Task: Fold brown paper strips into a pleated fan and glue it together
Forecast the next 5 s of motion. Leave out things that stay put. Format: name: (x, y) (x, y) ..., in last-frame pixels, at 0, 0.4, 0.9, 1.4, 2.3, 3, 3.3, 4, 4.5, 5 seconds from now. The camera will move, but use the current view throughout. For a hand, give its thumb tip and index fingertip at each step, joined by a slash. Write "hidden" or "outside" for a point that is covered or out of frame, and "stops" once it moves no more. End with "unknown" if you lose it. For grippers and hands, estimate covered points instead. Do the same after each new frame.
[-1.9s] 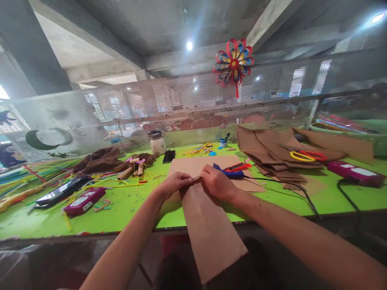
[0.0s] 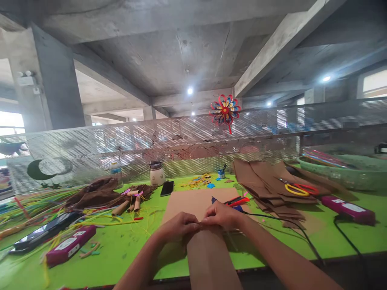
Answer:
brown paper strip: (210, 263) (208, 264) (211, 263) (214, 278) (190, 283) (188, 277) (194, 281) (198, 277) (198, 280) (200, 280)
left hand: (201, 227)/(197, 234) (201, 225)/(197, 232) (198, 219)/(190, 229) (195, 218)/(190, 227) unknown
right hand: (203, 224)/(206, 229) (203, 223)/(208, 227) (203, 216)/(211, 220) (209, 215)/(214, 221) (205, 222)/(204, 228) (204, 226)/(202, 228) (205, 226)/(203, 229) (206, 227)/(205, 229) (211, 228)/(209, 230) (215, 229)/(209, 231)

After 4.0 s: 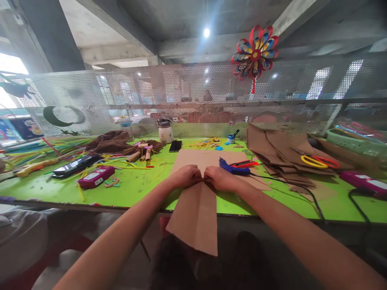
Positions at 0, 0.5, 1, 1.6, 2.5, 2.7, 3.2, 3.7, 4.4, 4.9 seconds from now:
brown paper strip: (197, 212) (197, 214) (198, 214) (198, 214) (199, 213) (199, 211) (209, 209) (209, 212) (209, 217) (209, 215)
left hand: (200, 180)/(200, 181) (194, 179)/(198, 181) (191, 179)/(195, 181) (199, 180)/(194, 181) (190, 180)/(193, 181) (197, 167)/(193, 176) (202, 171)/(194, 177) (203, 172)/(200, 177) (205, 176)/(205, 179) (207, 176)/(199, 179)
right hand: (208, 180)/(207, 181) (213, 181)/(210, 182) (216, 182)/(211, 183) (208, 181)/(207, 182) (213, 179)/(210, 181) (212, 176)/(209, 178) (211, 171)/(210, 175) (209, 174)/(204, 168) (207, 174)/(210, 179) (208, 174)/(210, 179)

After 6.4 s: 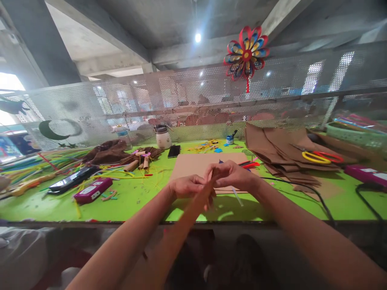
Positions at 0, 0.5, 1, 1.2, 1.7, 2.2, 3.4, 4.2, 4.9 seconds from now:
brown paper strip: (184, 224) (201, 224) (201, 219) (201, 218) (204, 207) (206, 218) (202, 220) (202, 219) (204, 225)
left hand: (207, 188)/(208, 193) (205, 182)/(204, 181) (199, 185)/(197, 183) (197, 185)/(198, 184) (199, 185)/(200, 186) (188, 186)/(194, 186) (193, 176)/(197, 177) (200, 179)/(197, 186) (202, 182)/(201, 188)
right hand: (215, 186)/(210, 184) (207, 182)/(207, 185) (206, 185)/(205, 185) (204, 184)/(203, 185) (207, 185)/(205, 186) (215, 187)/(211, 187) (210, 183)/(209, 186) (206, 182)/(203, 180) (204, 179)/(214, 186)

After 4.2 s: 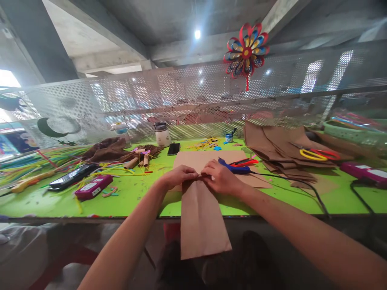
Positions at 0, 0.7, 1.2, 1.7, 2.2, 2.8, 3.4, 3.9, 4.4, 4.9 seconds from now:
brown paper strip: (202, 214) (204, 219) (206, 222) (206, 220) (209, 220) (204, 220) (184, 226) (195, 196) (203, 212) (205, 208)
left hand: (200, 176)/(196, 183) (202, 178)/(201, 184) (203, 180)/(197, 187) (203, 179)/(195, 187) (203, 181)/(195, 188) (200, 177)/(196, 184) (203, 183)/(207, 188) (200, 170)/(202, 173) (200, 181)/(200, 180) (202, 182)/(200, 184)
right hand: (206, 178)/(203, 177) (203, 175)/(214, 182) (205, 177)/(214, 184) (206, 178)/(218, 185) (207, 182)/(210, 186) (208, 176)/(213, 182) (210, 183)/(206, 182) (206, 179)/(205, 182) (206, 180)/(204, 181) (209, 182)/(207, 183)

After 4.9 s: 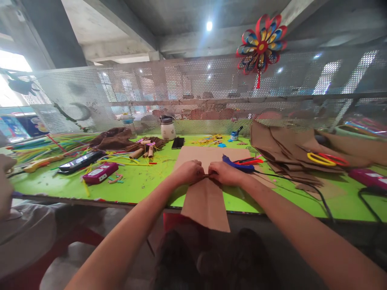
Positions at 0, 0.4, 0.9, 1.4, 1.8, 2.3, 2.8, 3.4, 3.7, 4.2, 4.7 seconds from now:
brown paper strip: (206, 201) (207, 191) (205, 204) (206, 203) (207, 203) (206, 204) (208, 206) (211, 207) (216, 206) (211, 208) (209, 203)
left hand: (205, 176)/(203, 178) (202, 175)/(203, 178) (196, 177)/(205, 178) (197, 174)/(204, 171) (206, 165)/(197, 173) (207, 168)/(199, 175) (209, 168)/(201, 174) (210, 171)/(205, 177) (207, 172)/(202, 178) (208, 172)/(203, 177) (204, 169)/(199, 172)
right hand: (212, 176)/(210, 177) (217, 178)/(214, 179) (219, 181)/(215, 180) (216, 175)/(214, 176) (211, 170)/(209, 172) (212, 170)/(209, 169) (210, 168)/(215, 174) (211, 170)/(218, 174) (214, 170)/(221, 173) (213, 173)/(220, 179) (218, 168)/(223, 176)

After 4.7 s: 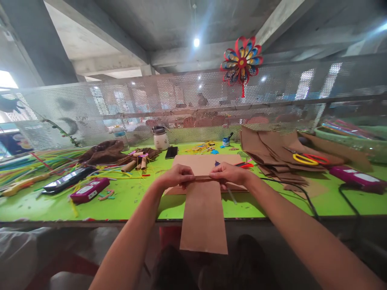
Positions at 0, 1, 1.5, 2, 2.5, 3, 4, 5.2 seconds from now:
brown paper strip: (204, 213) (194, 206) (199, 213) (201, 210) (202, 205) (202, 212) (203, 208) (208, 214)
left hand: (196, 179)/(193, 182) (195, 166)/(199, 171) (200, 185)/(202, 183) (198, 185)/(199, 185) (191, 184)/(197, 185) (189, 186)/(197, 187) (201, 177)/(195, 185) (203, 183)/(204, 185)
right hand: (210, 176)/(216, 184) (206, 179)/(206, 181) (203, 185)/(202, 187) (206, 185)/(205, 186) (211, 186)/(206, 186) (213, 189)/(207, 187) (207, 177)/(206, 180) (207, 182)/(208, 186)

